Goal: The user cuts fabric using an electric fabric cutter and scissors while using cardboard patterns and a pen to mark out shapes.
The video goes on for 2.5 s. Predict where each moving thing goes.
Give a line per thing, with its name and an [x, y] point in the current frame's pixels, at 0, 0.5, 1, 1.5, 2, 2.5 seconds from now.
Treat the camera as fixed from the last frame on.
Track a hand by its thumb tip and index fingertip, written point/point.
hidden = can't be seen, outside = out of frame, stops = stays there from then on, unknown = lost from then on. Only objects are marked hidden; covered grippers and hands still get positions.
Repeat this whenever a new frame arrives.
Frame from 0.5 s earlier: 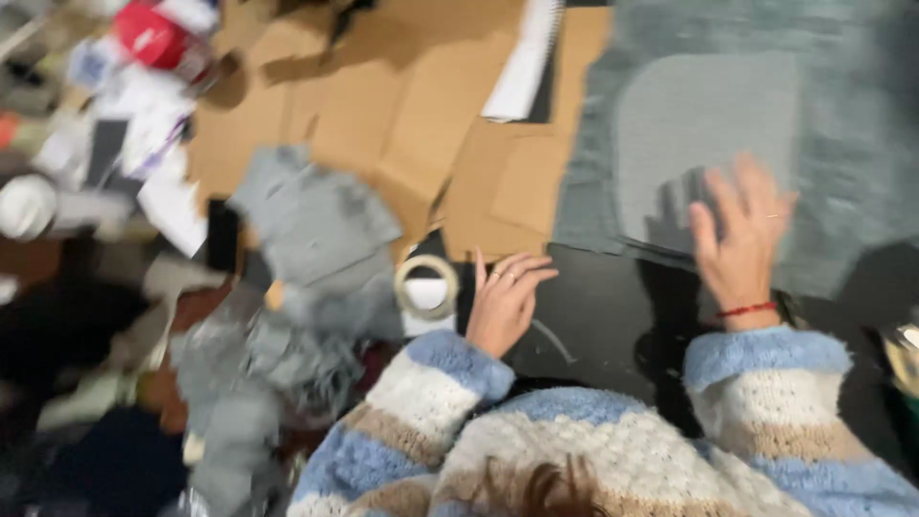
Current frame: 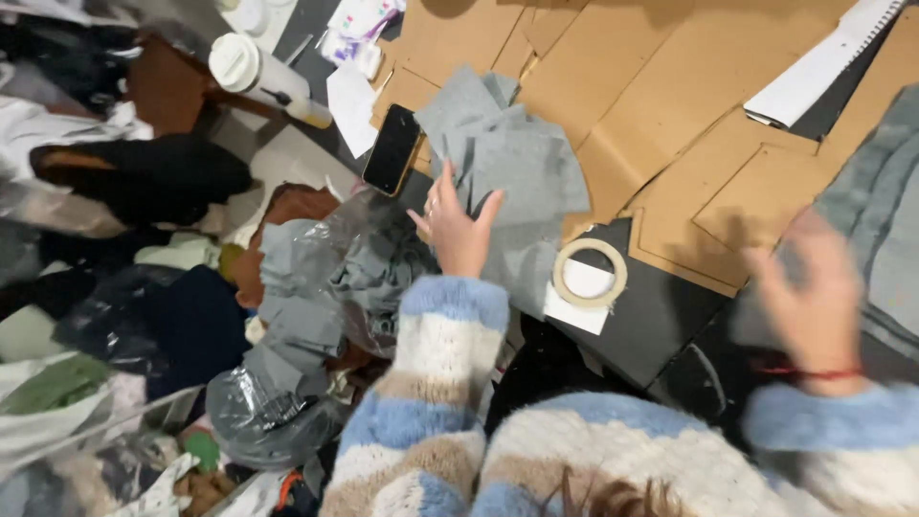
long grey fabric strip: [462, 109] [462, 109] [462, 109] [468, 115] [560, 258] outside
stack of grey cut fabric pieces: [520, 194] [532, 200] [543, 218] [550, 232] [529, 198] [512, 233]
left hand: [503, 197]/[456, 164] [541, 251]/[552, 245] [529, 172]/[490, 133] [523, 200]/[517, 181] [573, 275]/[582, 261] [496, 273]/[481, 224]
right hand: [752, 257]/[774, 225] [602, 236]/[576, 190] [586, 236]/[584, 221] [584, 232]/[576, 188] [622, 299]/[591, 247] outside

